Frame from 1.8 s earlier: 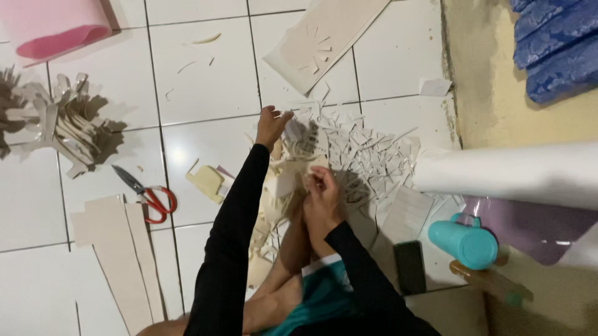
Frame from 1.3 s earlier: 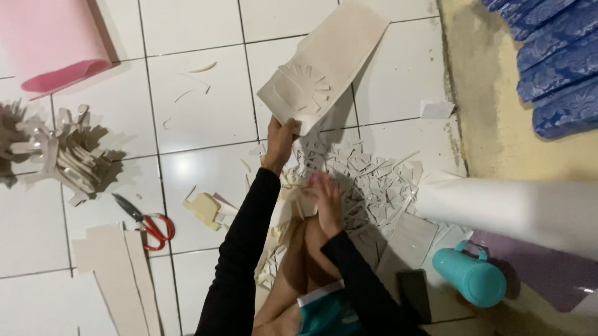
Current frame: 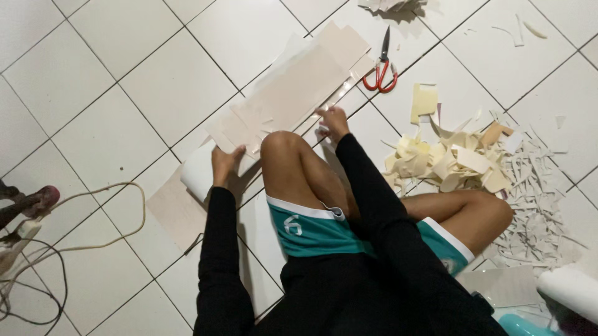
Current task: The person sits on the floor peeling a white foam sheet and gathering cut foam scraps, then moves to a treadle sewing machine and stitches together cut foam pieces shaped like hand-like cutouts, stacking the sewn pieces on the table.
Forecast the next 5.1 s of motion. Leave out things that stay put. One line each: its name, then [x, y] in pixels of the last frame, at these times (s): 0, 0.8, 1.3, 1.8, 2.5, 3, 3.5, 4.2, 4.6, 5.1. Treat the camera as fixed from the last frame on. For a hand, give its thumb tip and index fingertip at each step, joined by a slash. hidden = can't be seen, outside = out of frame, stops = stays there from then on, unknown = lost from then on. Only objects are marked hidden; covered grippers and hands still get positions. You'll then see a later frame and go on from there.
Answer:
beige foam sheet with fan-shaped slits: [280, 101] [232, 63] [232, 63] [232, 63] hidden hidden hidden hidden hidden hidden
stack of long beige foam sheets: [248, 145] [230, 107] stops
clear plastic packet: [500, 285] [500, 285] [500, 285] [500, 285] [500, 285] [472, 306] hidden hidden hidden hidden
large white roll of sheeting: [572, 291] [572, 291] [572, 291] [572, 291] [572, 291] [572, 291] [572, 291] outside outside outside
left hand: [251, 137]/[240, 138] [246, 115]/[243, 116] [372, 180]/[368, 165] [411, 214]/[421, 201] [445, 234]/[452, 228] [459, 186]/[466, 173] outside outside [543, 164]/[546, 135] [501, 154]/[492, 121]
right hand: [304, 96]/[313, 100] [288, 123]/[284, 109] [406, 178]/[410, 173] [490, 321]/[500, 323] [462, 291]/[504, 319] [471, 295]/[516, 322] [544, 267]/outside outside outside outside

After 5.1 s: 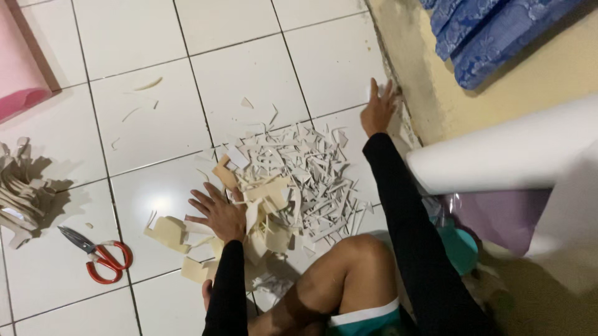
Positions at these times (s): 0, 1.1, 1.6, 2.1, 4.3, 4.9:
small white card: [381, 91] [501, 14] hidden hidden outside hidden
left hand: [235, 181]/[199, 175] [228, 188]/[201, 174] [246, 223]/[231, 207] [239, 245]/[229, 233] [226, 280]/[221, 273] [316, 299]/[315, 290]
right hand: [368, 99]/[370, 65] [483, 42]/[500, 34] outside unknown

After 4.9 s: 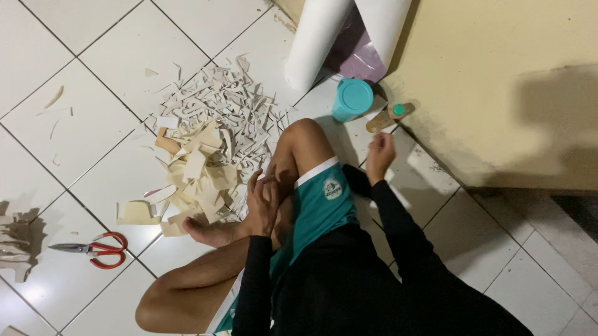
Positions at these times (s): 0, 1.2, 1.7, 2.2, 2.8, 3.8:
left hand: [274, 182]/[270, 177] [348, 111]/[343, 86] [390, 88]/[392, 74] [330, 113]/[331, 99] [203, 226]/[191, 221] outside
right hand: [378, 124]/[376, 127] [401, 97]/[405, 78] unknown

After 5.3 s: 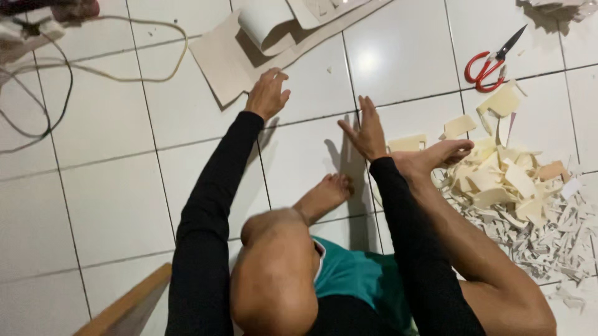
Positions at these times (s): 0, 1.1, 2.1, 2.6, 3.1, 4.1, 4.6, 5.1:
pile of cream and white foam scraps: [514, 196] [514, 196] [514, 196] [514, 196] [514, 204] [509, 187] [509, 187] [514, 182]
left hand: [297, 87]/[294, 70] [422, 96]/[429, 56] [437, 193]/[457, 179] [470, 137]/[495, 111] [529, 150]/[538, 131] [548, 112]/[549, 78] [540, 112]/[537, 80] [558, 102]/[557, 77]
right hand: [330, 112]/[358, 76] [398, 162]/[421, 147] [458, 309]/[493, 292] [437, 242]/[485, 259] [586, 292]/outside outside outside [570, 98]/[576, 80]

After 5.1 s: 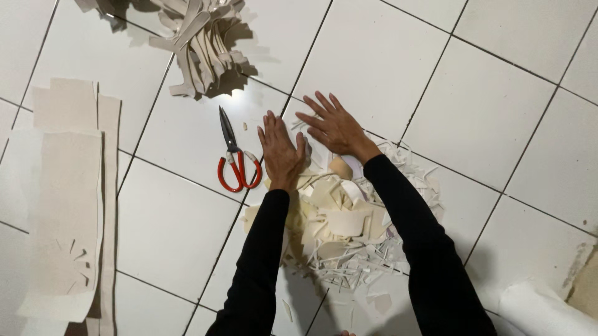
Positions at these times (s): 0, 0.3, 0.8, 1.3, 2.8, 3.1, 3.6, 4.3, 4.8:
pile of cream and white foam scraps: [350, 215] [353, 226] [347, 252] [335, 269] [350, 254] [355, 239] [355, 239] [358, 226] [361, 229]
left hand: [303, 130]/[278, 112] [281, 135]/[241, 113] [336, 202]/[336, 174] [296, 208]/[269, 183] [330, 285]/[313, 257] [285, 279]/[265, 255] [296, 283]/[258, 262] [368, 270]/[327, 226] [363, 257]/[351, 230]
right hand: [302, 127]/[290, 106] [332, 183]/[322, 172] [384, 199]/[376, 180] [327, 203]/[325, 174] [331, 302]/[369, 274] [337, 315]/[364, 294] [299, 317]/[298, 292] [330, 276]/[349, 231] [353, 280]/[356, 249]

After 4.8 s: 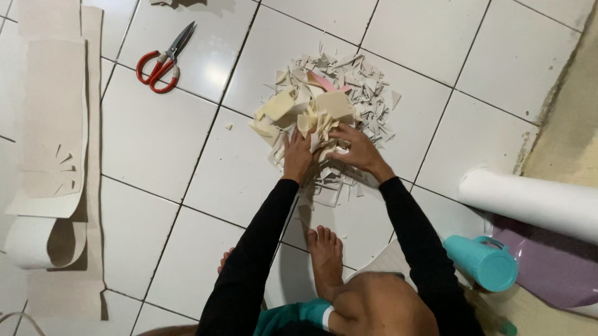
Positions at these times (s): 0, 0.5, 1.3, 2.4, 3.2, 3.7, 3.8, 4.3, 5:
red-handled scissors: [167, 59] [167, 59] [167, 59] [167, 59] [167, 59] [167, 59] [167, 59] [184, 78] [218, 111]
pile of cream and white foam scraps: [327, 112] [313, 117] [315, 136] [365, 140] [375, 138] [382, 132] [385, 131] stops
left hand: [330, 140]/[318, 113] [334, 148]/[321, 116] [285, 120]/[260, 99] [279, 84]/[248, 57] [353, 75]/[352, 51] [309, 68]/[301, 40] [324, 102]/[327, 80] [193, 76]/[163, 65] [223, 126]/[197, 115]
right hand: [320, 149]/[323, 128] [299, 99]/[306, 78] [296, 158]/[311, 121] [355, 157]/[392, 121] [278, 214]/[271, 183] [302, 161]/[305, 140] [303, 162]/[307, 143] [259, 89]/[263, 56] [280, 131]/[290, 119]

